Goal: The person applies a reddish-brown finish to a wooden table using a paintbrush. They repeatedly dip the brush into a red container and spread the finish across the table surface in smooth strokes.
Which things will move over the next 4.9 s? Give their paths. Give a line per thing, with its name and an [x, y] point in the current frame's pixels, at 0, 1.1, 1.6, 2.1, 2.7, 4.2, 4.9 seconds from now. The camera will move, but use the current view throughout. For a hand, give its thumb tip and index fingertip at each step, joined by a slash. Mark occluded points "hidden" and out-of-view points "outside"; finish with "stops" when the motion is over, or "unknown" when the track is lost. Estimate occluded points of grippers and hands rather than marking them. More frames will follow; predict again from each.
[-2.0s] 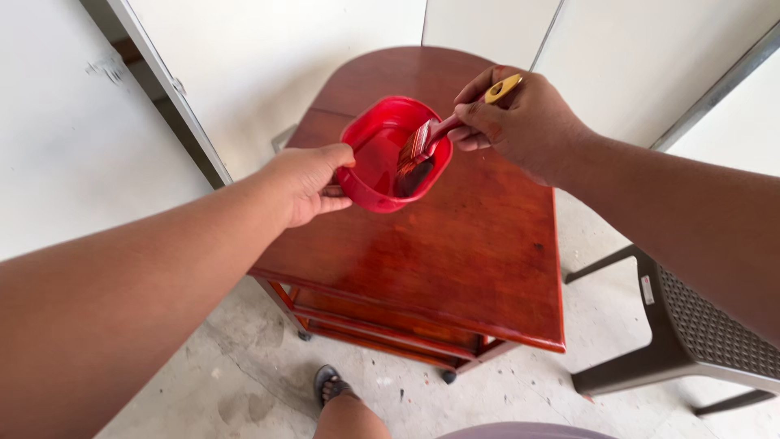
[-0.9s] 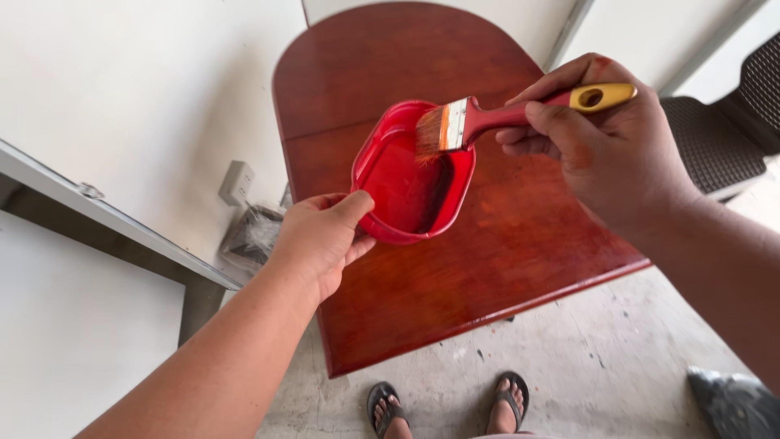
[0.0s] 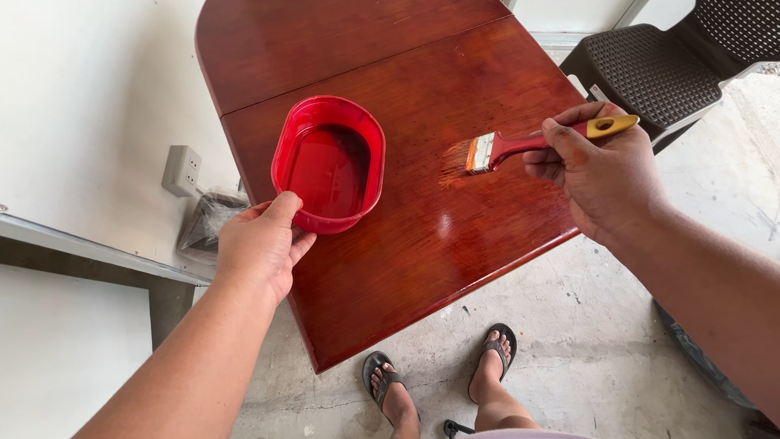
red plastic container: [328, 163] [240, 188] [211, 220] [209, 229] [209, 238] [189, 227] [190, 223]
paintbrush with red and yellow handle: [530, 143] [386, 175] [336, 197] [327, 210] [314, 218] [279, 126] [283, 143]
left hand: [297, 199]/[292, 202] [212, 237]/[217, 240] [175, 277]/[186, 276] [175, 285]/[184, 282] [180, 293]/[188, 291] [165, 280]/[182, 281] [162, 283]/[178, 279]
right hand: [552, 120]/[562, 121] [389, 157]/[396, 149] [330, 180]/[332, 174] [329, 191]/[329, 189] [301, 196]/[299, 189] [265, 111]/[276, 108] [270, 120]/[280, 131]

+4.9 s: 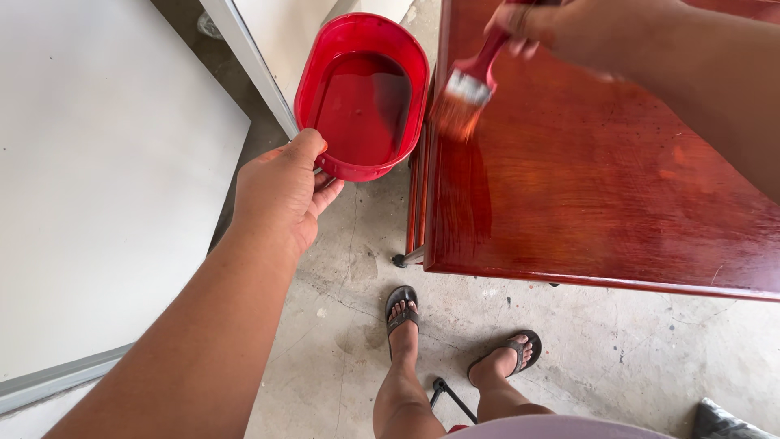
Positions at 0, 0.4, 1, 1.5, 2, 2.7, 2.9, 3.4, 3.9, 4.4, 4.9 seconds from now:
red plastic container: [362, 96] [360, 111] [369, 118] [365, 106] [380, 107] [377, 103] [374, 92] [389, 84] [383, 31] [391, 22] [402, 3]
paintbrush with red and yellow handle: [487, 55] [492, 80] [488, 71] [492, 142] outside [478, 64] [491, 94] [515, 108] [492, 67] [527, 42] [491, 37]
left hand: [320, 141]/[324, 145] [319, 151]/[325, 156] [329, 157]/[332, 159] [326, 149]/[328, 151] [341, 150]/[343, 150] [339, 142]/[340, 145] [335, 136]/[335, 139] [351, 125]/[349, 129] [344, 68]/[343, 78] [346, 52]/[346, 63] [351, 27]/[352, 42]
right hand: [494, 23]/[490, 40] [482, 64]/[489, 58] [493, 53]/[496, 51] [491, 139]/[495, 139] outside [479, 90]/[469, 89] [494, 96]/[481, 97] [518, 109]/[517, 108] [498, 87]/[505, 88] [523, 58]/[513, 65] [504, 47]/[495, 49]

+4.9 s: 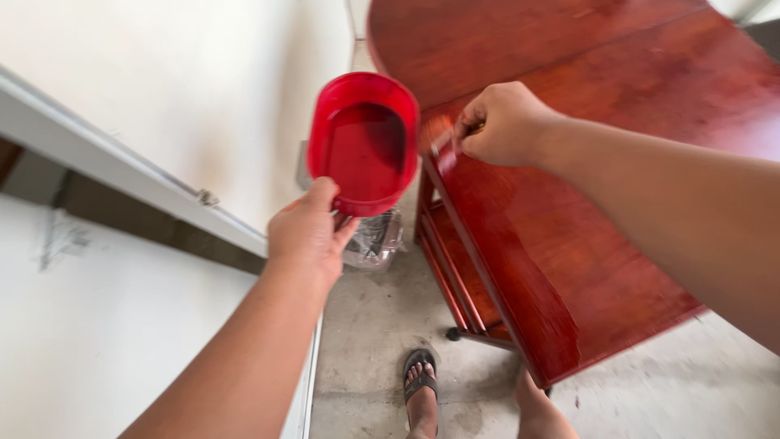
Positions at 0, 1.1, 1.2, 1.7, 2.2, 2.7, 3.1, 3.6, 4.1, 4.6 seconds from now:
red plastic container: [363, 144] [376, 176] [387, 182] [400, 207] [404, 218] [413, 227] [414, 222] [398, 188] [401, 101] [392, 72]
paintbrush with red and yellow handle: [452, 137] [575, 286] [567, 229] [610, 258] [637, 345] [634, 360] [649, 401] [670, 331] [566, 214] [526, 136]
left hand: [329, 184]/[332, 191] [342, 215]/[344, 216] [350, 221]/[351, 222] [359, 247]/[359, 248] [361, 265]/[362, 261] [372, 271]/[372, 270] [370, 267]/[371, 263] [356, 232]/[355, 228] [359, 133]/[357, 138] [353, 97]/[352, 105]
right hand: [468, 140]/[460, 143] [590, 286]/[582, 286] [577, 242]/[563, 243] [619, 272]/[616, 270] [619, 330]/[636, 338] [620, 362]/[625, 362] [633, 400]/[640, 402] [677, 346]/[684, 343] [550, 197]/[558, 194] [512, 139]/[515, 143]

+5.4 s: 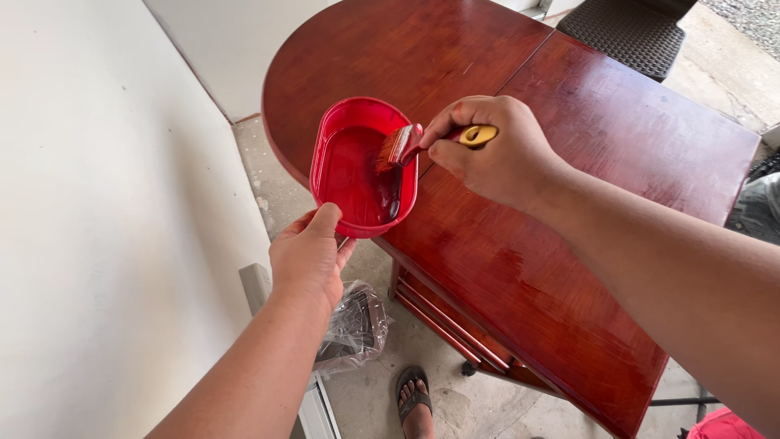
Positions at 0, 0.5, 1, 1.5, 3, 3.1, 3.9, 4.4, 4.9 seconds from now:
red plastic container: [363, 167] [352, 169] [365, 166] [373, 158] [421, 169] [406, 170] [417, 161] [466, 182] [481, 142]
paintbrush with red and yellow handle: [429, 144] [483, 181] [505, 192] [580, 238] [567, 180] [560, 197] [658, 266] [679, 321] [658, 292]
left hand: [335, 207]/[332, 207] [325, 203]/[321, 212] [334, 201]/[332, 208] [343, 197]/[343, 201] [389, 202]/[380, 201] [379, 201]/[370, 203] [384, 196]/[377, 197] [428, 219]/[422, 217] [439, 169]/[439, 172]
right hand: [445, 156]/[441, 157] [496, 184]/[494, 181] [513, 191]/[513, 186] [557, 211]/[564, 211] [560, 182]/[555, 179] [558, 201]/[555, 200] [630, 253]/[627, 252] [678, 305]/[664, 302] [672, 279]/[663, 279]

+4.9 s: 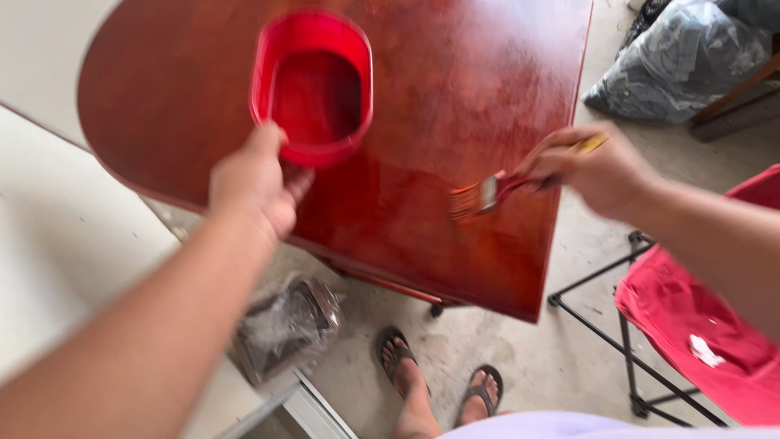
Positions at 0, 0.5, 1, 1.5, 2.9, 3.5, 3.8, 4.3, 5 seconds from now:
red plastic container: [312, 88] [362, 78] [339, 130] [341, 202] [326, 112] [370, 141] [366, 154] [364, 143] [304, 99]
paintbrush with red and yellow handle: [522, 178] [506, 165] [504, 158] [506, 195] [517, 176] [621, 196] [586, 227] [621, 238] [563, 187]
left hand: [279, 129]/[285, 132] [318, 62]/[326, 74] [300, 162]/[304, 164] [309, 259]/[313, 257] [290, 141]/[292, 138] [331, 177]/[333, 177] [332, 194]/[332, 195] [330, 184]/[328, 185] [272, 143]/[274, 143]
right hand: [529, 162]/[523, 164] [511, 151]/[508, 151] [518, 154]/[517, 157] [501, 181]/[495, 180] [539, 170]/[535, 170] [605, 170]/[595, 176] [598, 209]/[585, 210] [634, 222]/[618, 220] [559, 178]/[558, 183]

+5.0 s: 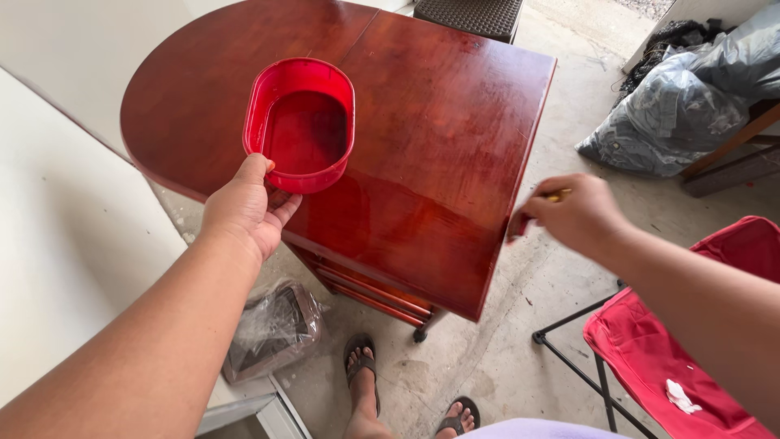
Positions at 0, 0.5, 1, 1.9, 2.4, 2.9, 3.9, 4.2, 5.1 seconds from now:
red plastic container: [300, 124] [276, 65] [258, 81] [275, 91] [281, 81] [269, 87] [269, 98] [270, 93] [318, 88]
paintbrush with red and yellow handle: [530, 212] [396, 146] [334, 142] [300, 68] [345, 55] [381, 84] [328, 126] [419, 124] [478, 141]
left hand: [270, 159]/[272, 159] [240, 103]/[245, 105] [226, 107]/[232, 112] [244, 118]/[246, 123] [254, 102]/[258, 112] [241, 97]/[247, 111] [240, 113]/[247, 128] [243, 108]/[250, 121] [289, 102]/[295, 115]
right hand: [526, 204]/[526, 208] [408, 141]/[408, 141] [340, 131]/[343, 134] [310, 69]/[309, 72] [346, 46]/[341, 51] [386, 74]/[383, 76] [340, 116]/[341, 122] [407, 113]/[410, 121] [466, 126]/[464, 135]

